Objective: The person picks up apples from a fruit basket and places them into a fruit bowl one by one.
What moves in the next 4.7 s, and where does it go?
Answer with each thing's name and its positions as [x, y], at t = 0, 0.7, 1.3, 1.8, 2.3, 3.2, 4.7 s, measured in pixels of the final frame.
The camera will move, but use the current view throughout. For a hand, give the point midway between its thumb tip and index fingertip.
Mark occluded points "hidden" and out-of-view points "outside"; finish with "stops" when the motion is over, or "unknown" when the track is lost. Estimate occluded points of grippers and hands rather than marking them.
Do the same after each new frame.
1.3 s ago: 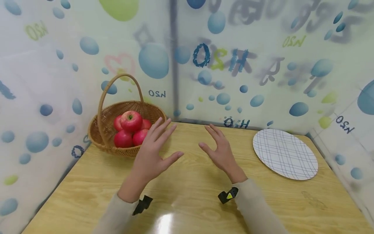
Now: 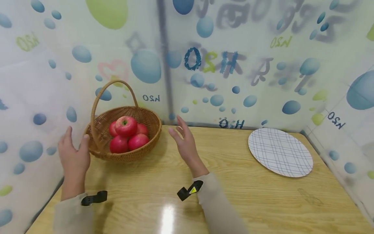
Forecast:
wicker basket with handle: [123, 135] [123, 135] [123, 133] [123, 134] [126, 134] [145, 134] [178, 137]
red apple: [126, 126] [126, 126] [125, 125] [126, 125] [130, 126] [148, 126] [182, 129]
red apple: [138, 142] [138, 142] [138, 141] [138, 142] [141, 142] [159, 143] [190, 147]
red apple: [141, 130] [141, 130] [141, 129] [141, 130] [145, 130] [161, 131] [192, 135]
left hand: [74, 130] [77, 133] [79, 135] [80, 135] [85, 135] [105, 134] [142, 133]
right hand: [170, 122] [155, 131] [152, 132] [153, 132] [155, 134] [173, 137] [208, 140]

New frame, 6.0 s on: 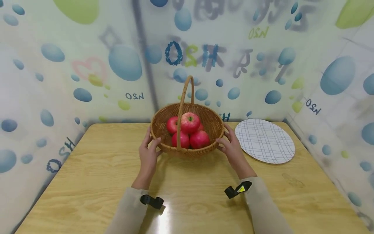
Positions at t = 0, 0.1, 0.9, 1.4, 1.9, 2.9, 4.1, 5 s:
red apple: [189, 123] [189, 123] [190, 123] [190, 122] [190, 122] [190, 121] [195, 117] [231, 116]
red apple: [200, 128] [200, 128] [197, 127] [189, 125] stops
right hand: [217, 131] [218, 130] [218, 129] [215, 123] [200, 118] [181, 117] [189, 113] [229, 110]

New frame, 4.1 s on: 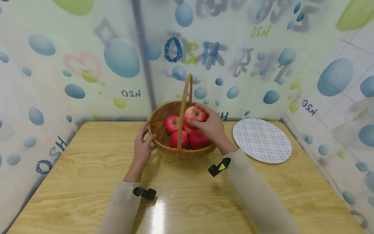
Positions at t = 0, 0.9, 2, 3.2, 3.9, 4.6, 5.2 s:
red apple: [195, 117] [231, 116] [244, 124] [243, 131] stops
right hand: [189, 112] [230, 110] [241, 118] [241, 126] [242, 126] [242, 125] [244, 118]

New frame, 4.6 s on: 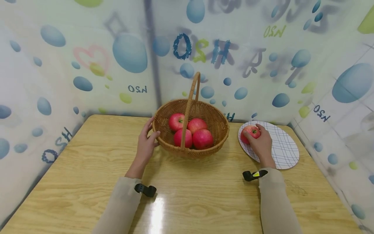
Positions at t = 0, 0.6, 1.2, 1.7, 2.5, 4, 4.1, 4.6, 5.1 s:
red apple: [203, 139] [203, 139] [203, 139] [203, 139] [203, 139] [202, 138] [202, 138] [202, 134] [204, 128]
right hand: [248, 127] [251, 120] [239, 116] [224, 119] [200, 124] [193, 133] [194, 133] [196, 131] [198, 125]

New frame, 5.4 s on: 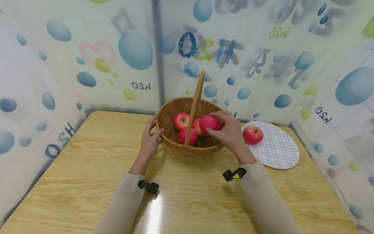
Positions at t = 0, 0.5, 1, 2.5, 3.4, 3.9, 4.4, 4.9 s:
red apple: [210, 125] [226, 122] [253, 127] [276, 135] [276, 139] stops
right hand: [205, 122] [223, 120] [251, 124] [272, 133] [272, 138] [269, 139] [271, 136] [269, 129]

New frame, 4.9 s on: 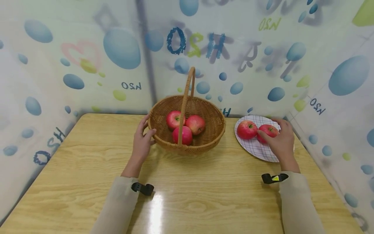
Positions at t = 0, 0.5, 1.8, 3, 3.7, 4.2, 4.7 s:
right hand: [263, 125] [245, 124] [206, 122] [191, 120] stops

